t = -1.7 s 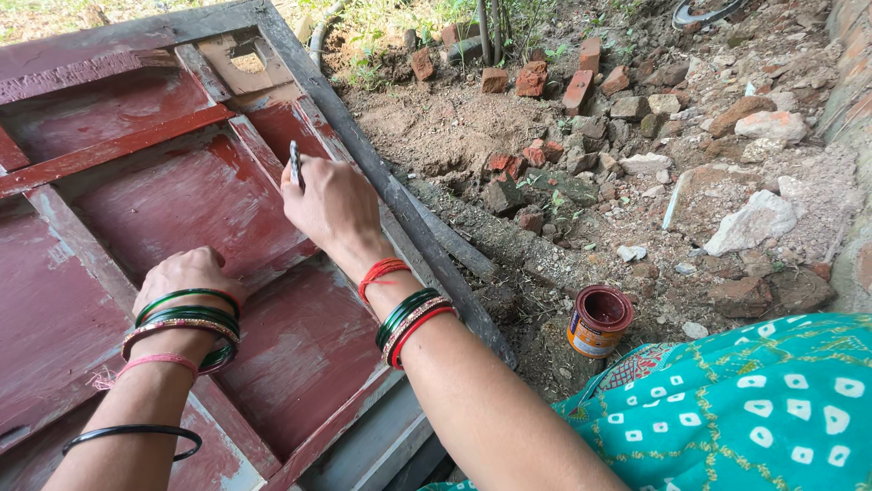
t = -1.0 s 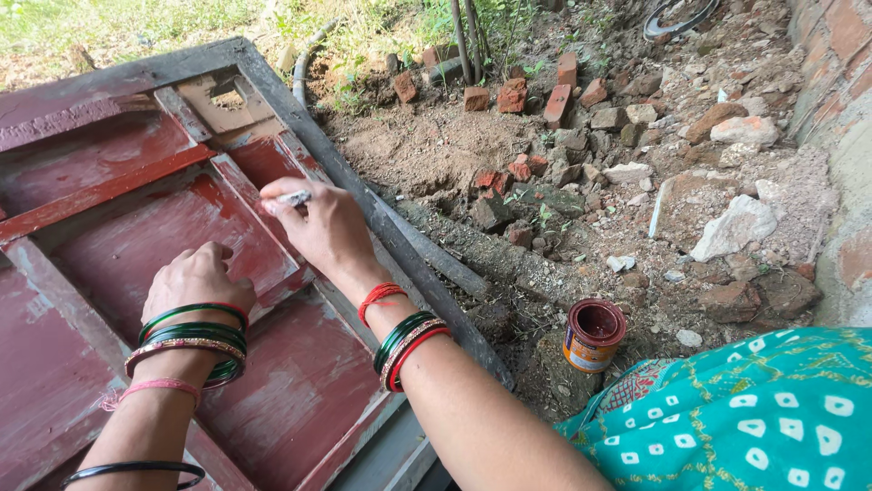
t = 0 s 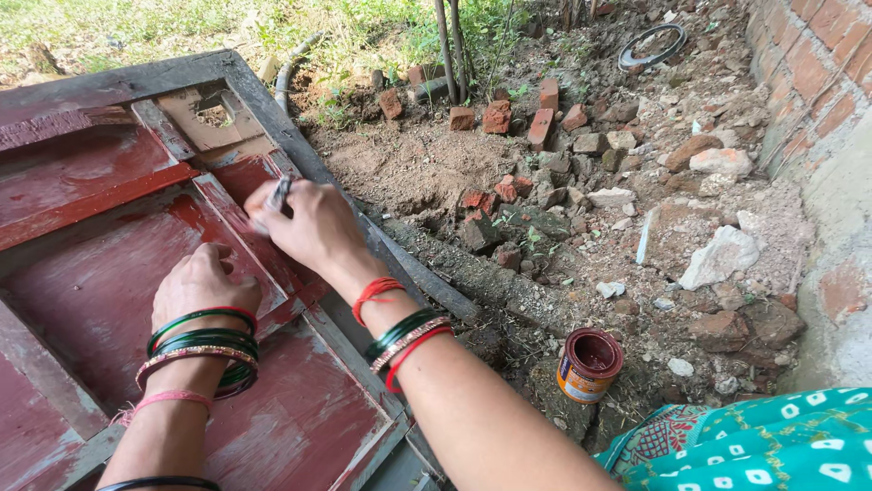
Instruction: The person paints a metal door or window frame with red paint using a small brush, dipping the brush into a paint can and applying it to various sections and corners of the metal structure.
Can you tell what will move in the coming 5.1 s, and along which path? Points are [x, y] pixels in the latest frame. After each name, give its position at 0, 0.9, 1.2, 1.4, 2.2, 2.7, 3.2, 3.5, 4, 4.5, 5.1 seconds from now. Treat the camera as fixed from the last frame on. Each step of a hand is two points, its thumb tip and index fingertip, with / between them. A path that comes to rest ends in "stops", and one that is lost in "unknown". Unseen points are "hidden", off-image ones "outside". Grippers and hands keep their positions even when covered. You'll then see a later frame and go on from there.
small paintbrush: [272, 203] [445, 242] [567, 336] [591, 362] [600, 346] [608, 340] [585, 279] [456, 245] [339, 225] [310, 221] [283, 217]
left hand: [241, 276]/[223, 252] [388, 261]/[377, 237] [507, 327]/[488, 300] [537, 368]/[517, 316] [580, 386]/[566, 331] [580, 387]/[563, 329] [530, 289]/[516, 239] [409, 227]/[396, 173] [235, 196]/[221, 169] [212, 266]/[178, 249] [236, 289]/[219, 264]
right hand: [257, 206]/[253, 210] [446, 221]/[442, 236] [579, 311]/[579, 316] [604, 339]/[606, 345] [596, 348]/[604, 343] [602, 339]/[605, 342] [607, 268]/[595, 276] [483, 233]/[471, 237] [350, 202]/[338, 207] [300, 208]/[299, 207] [260, 212]/[263, 202]

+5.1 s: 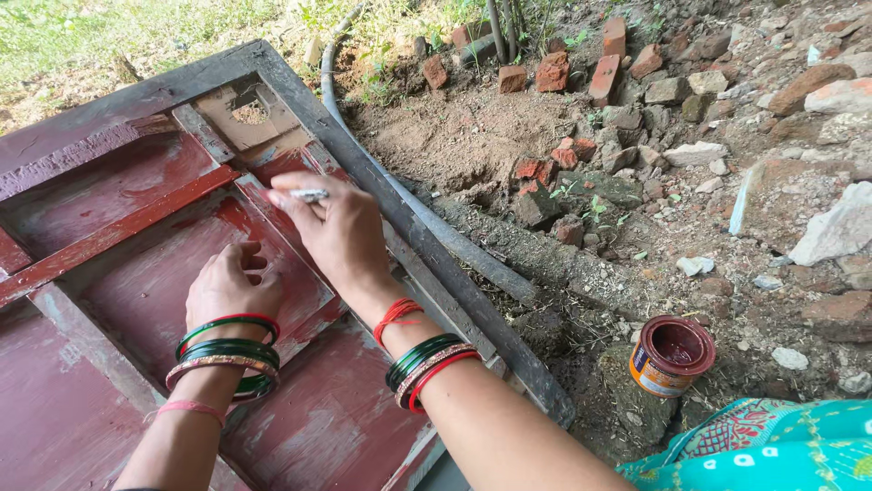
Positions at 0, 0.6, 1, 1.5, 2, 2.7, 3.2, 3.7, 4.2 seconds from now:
small paintbrush: [297, 196] [315, 220] [350, 250] [353, 246] [341, 266] [335, 254] [353, 266] [374, 262] [430, 248]
left hand: [271, 271]/[254, 248] [301, 267]/[305, 263] [362, 266]/[376, 273] [374, 272]/[387, 269] [356, 287]/[361, 287] [365, 290]/[374, 294] [377, 292]/[385, 293] [394, 294]/[412, 289] [433, 286]/[446, 287]
right hand: [271, 193]/[275, 182] [310, 212]/[310, 208] [344, 239]/[345, 237] [347, 240]/[345, 232] [339, 238]/[351, 258] [331, 238]/[330, 253] [352, 231]/[363, 256] [365, 250]/[364, 251] [432, 233]/[428, 234]

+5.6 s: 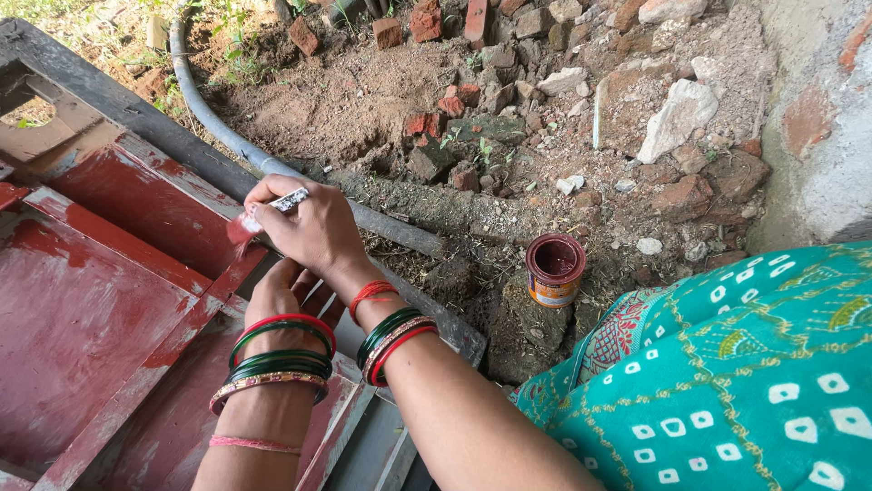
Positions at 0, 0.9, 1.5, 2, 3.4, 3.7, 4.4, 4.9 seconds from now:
small paintbrush: [267, 214] [264, 185] [280, 189] [277, 210] [272, 206] [269, 216] [234, 217] [238, 216]
left hand: [295, 250]/[309, 247] [276, 242]/[293, 235] [284, 243]/[299, 228] [294, 247]/[302, 236] [291, 254]/[302, 237] [288, 253]/[297, 237] [277, 270]/[282, 250] [274, 249]/[286, 231]
right hand: [255, 207]/[254, 202] [261, 174]/[258, 169] [277, 185]/[272, 178] [282, 198]/[280, 196] [267, 195]/[272, 193] [257, 200]/[263, 199] [219, 220]/[223, 212] [233, 213]/[231, 201]

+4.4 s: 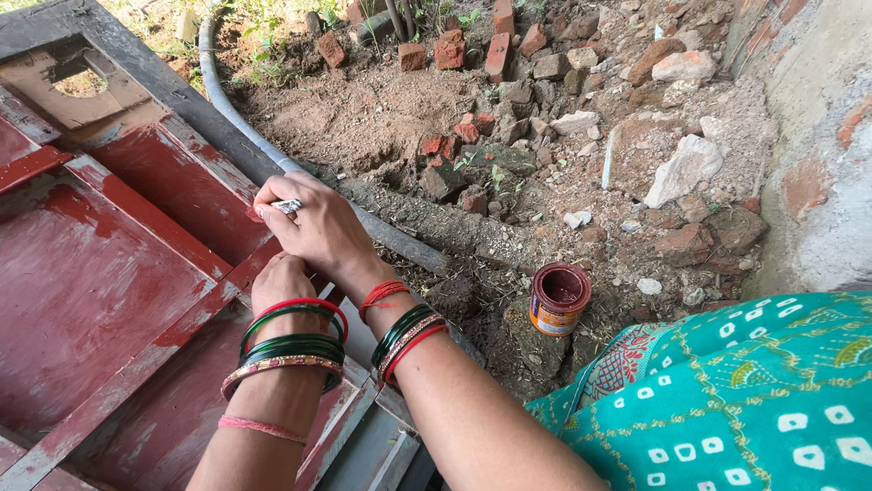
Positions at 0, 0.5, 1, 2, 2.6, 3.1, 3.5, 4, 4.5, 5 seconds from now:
small paintbrush: [275, 209] [276, 208] [282, 210] [276, 209] [283, 202] [290, 190] [288, 196] [282, 187] [295, 187] [277, 185]
left hand: [296, 266]/[304, 247] [301, 245]/[313, 229] [298, 253]/[311, 240] [301, 255]/[310, 241] [280, 257]/[293, 243] [302, 250]/[306, 229] [302, 253]/[306, 233] [290, 257]/[297, 236] stops
right hand: [262, 209]/[266, 202] [273, 204]/[271, 193] [267, 209]/[267, 203] [266, 205]/[267, 200] [268, 190]/[271, 184] [286, 184]/[280, 178] [287, 189]/[280, 184] [278, 186]/[267, 178] [280, 175]/[278, 168] [272, 184]/[263, 170]

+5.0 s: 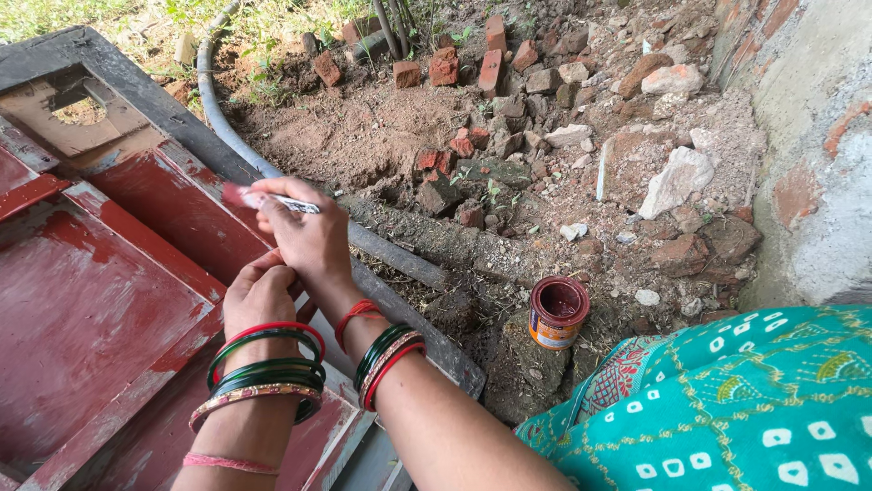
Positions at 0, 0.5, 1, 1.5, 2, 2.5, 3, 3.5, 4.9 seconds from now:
small paintbrush: [270, 200] [300, 231] [318, 224] [325, 243] [316, 228] [309, 239] [303, 244] stops
left hand: [287, 270]/[290, 249] [306, 281]/[314, 262] [322, 276]/[328, 258] [328, 278]/[337, 260] [321, 279]/[327, 261] [313, 276]/[316, 256] [303, 282]/[309, 258] [304, 281]/[305, 255] [294, 280]/[296, 258]
right hand: [264, 200]/[255, 186] [307, 214]/[307, 215] [321, 208]/[317, 212] [338, 208]/[342, 223] [318, 213]/[315, 212] [305, 212]/[301, 224] [291, 219]/[293, 226] [280, 227]/[276, 240] [278, 227]/[280, 232]

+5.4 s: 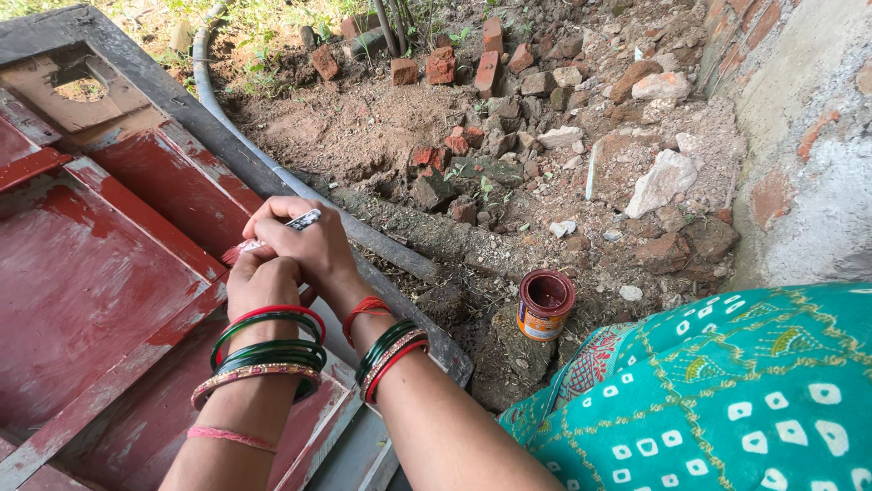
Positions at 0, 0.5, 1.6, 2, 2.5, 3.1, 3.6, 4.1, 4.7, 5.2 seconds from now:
small paintbrush: [271, 237] [273, 221] [187, 61] [186, 68] [208, 145] [209, 242] [73, 335] [154, 288] [240, 309] [251, 311]
left hand: [292, 264]/[290, 245] [281, 261]/[283, 243] [155, 107]/[168, 110] [148, 114]/[165, 110] [152, 141]/[175, 147] [169, 275]/[196, 272] [29, 367]/[84, 340] [103, 340]/[139, 332] [269, 324]/[270, 315] [268, 338]/[262, 326]
right hand: [259, 226]/[255, 234] [260, 210]/[258, 212] [155, 89]/[164, 101] [151, 67]/[153, 84] [173, 133]/[183, 146] [175, 244]/[181, 233] outside/[10, 330] [107, 308]/[115, 290] [260, 302]/[257, 290] [261, 303]/[248, 290]

